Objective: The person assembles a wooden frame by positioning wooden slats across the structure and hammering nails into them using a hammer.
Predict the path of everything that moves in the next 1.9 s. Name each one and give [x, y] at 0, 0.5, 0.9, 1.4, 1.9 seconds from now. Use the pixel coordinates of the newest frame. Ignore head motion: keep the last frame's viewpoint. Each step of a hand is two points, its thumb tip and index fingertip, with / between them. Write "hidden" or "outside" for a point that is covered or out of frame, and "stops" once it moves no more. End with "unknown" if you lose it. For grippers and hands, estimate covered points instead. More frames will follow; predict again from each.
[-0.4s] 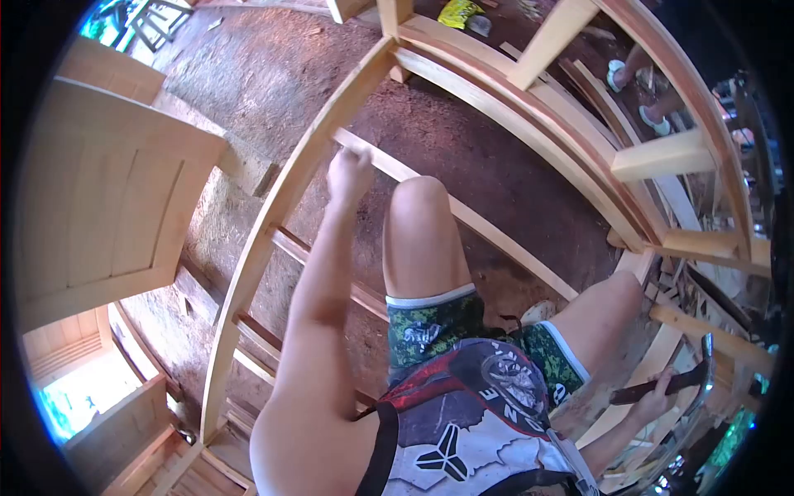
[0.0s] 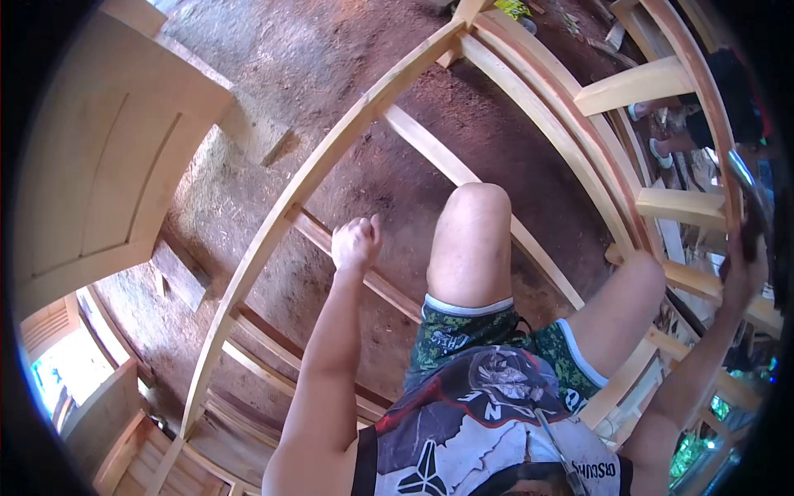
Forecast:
claw hammer with dark handle: [749, 217] [619, 131] [507, 91] [434, 143] [416, 133]
left hand: [377, 219]/[368, 236] [374, 216]/[366, 232] [363, 182]/[362, 196] [430, 139]/[426, 145] [435, 136]/[430, 142]
right hand: [736, 230]/[744, 217] [618, 152]/[617, 143] [521, 113]/[511, 105] [455, 145]/[448, 146] [433, 141]/[428, 137]

